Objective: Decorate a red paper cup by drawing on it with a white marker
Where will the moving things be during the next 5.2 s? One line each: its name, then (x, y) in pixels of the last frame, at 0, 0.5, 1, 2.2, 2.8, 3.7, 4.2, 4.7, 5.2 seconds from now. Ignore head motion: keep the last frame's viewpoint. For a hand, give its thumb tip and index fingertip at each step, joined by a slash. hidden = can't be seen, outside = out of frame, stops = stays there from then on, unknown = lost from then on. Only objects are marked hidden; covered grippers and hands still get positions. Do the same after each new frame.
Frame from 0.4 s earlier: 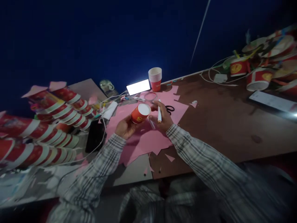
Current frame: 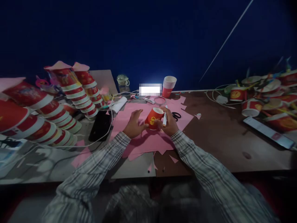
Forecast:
red paper cup with yellow print: (155, 118) (145, 116) (143, 116) (131, 108) (142, 115) stops
white marker with orange end: (165, 118) (165, 114) (161, 123) (168, 120) (161, 125) (158, 127) (158, 127) stops
left hand: (150, 125)/(144, 110) (146, 122)/(145, 113) (148, 124)/(147, 112) (136, 113)/(132, 109) (147, 123)/(143, 112) (142, 117)/(144, 113) stops
right hand: (154, 120)/(159, 108) (164, 114)/(159, 106) (159, 121)/(152, 116) (163, 117)/(162, 109) (156, 126)/(155, 112) (153, 126)/(149, 121) (151, 127)/(148, 122) (151, 127)/(148, 123) (151, 127)/(147, 126)

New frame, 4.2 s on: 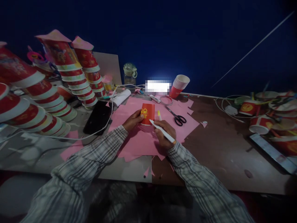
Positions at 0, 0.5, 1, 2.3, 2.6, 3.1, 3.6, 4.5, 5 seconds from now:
right hand: (156, 129)/(152, 123) (156, 129)/(152, 124) (155, 130)/(150, 127) (159, 126)/(154, 124) (158, 129)/(152, 127) (160, 127)/(155, 125) (162, 125)/(157, 123) stops

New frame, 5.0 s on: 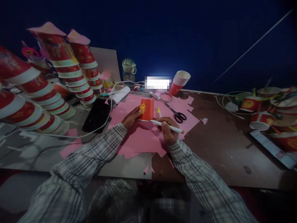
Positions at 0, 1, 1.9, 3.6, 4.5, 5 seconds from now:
white marker with orange end: (167, 126) (165, 127) (171, 124) (167, 124) (170, 125) (173, 122)
right hand: (163, 121)/(156, 121) (159, 121)/(154, 122) (167, 117)/(162, 118) (163, 119)/(158, 120) (166, 119)/(160, 120) (167, 117)/(162, 119)

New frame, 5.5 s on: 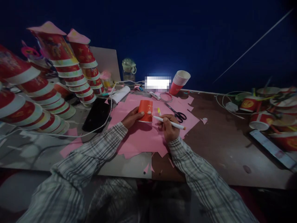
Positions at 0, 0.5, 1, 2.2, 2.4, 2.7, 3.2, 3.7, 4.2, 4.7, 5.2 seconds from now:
right hand: (164, 117)/(160, 118) (163, 117)/(159, 119) (159, 121)/(155, 122) (160, 122)/(156, 122) (160, 122)/(155, 121) (159, 122)/(155, 122) (162, 120)/(158, 120) (165, 118)/(161, 118) (164, 118)/(160, 119) (158, 120)/(155, 121) (158, 121)/(155, 122)

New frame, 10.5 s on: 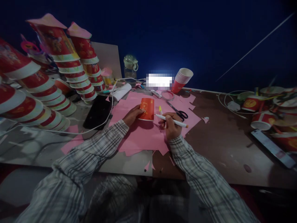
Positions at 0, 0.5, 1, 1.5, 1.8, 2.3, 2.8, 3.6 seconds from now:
red paper cup with yellow print: (147, 109) (147, 110) (144, 106) (142, 108) (141, 108) (135, 104) (131, 102) (145, 109)
white marker with orange end: (172, 121) (171, 122) (173, 117) (172, 116) (173, 115) (170, 115) (171, 115) (175, 114)
left hand: (145, 111)/(147, 107) (144, 111)/(147, 107) (138, 103)/(142, 104) (137, 102)/(147, 106) (135, 100)/(147, 106) (131, 97)/(145, 102) (128, 97)/(143, 101) (143, 106)/(147, 107)
right hand: (166, 115)/(163, 117) (165, 116)/(161, 118) (174, 109)/(165, 110) (166, 113)/(163, 111) (171, 111)/(163, 114) (172, 110)/(163, 115) (171, 110)/(163, 115) (175, 110)/(166, 113)

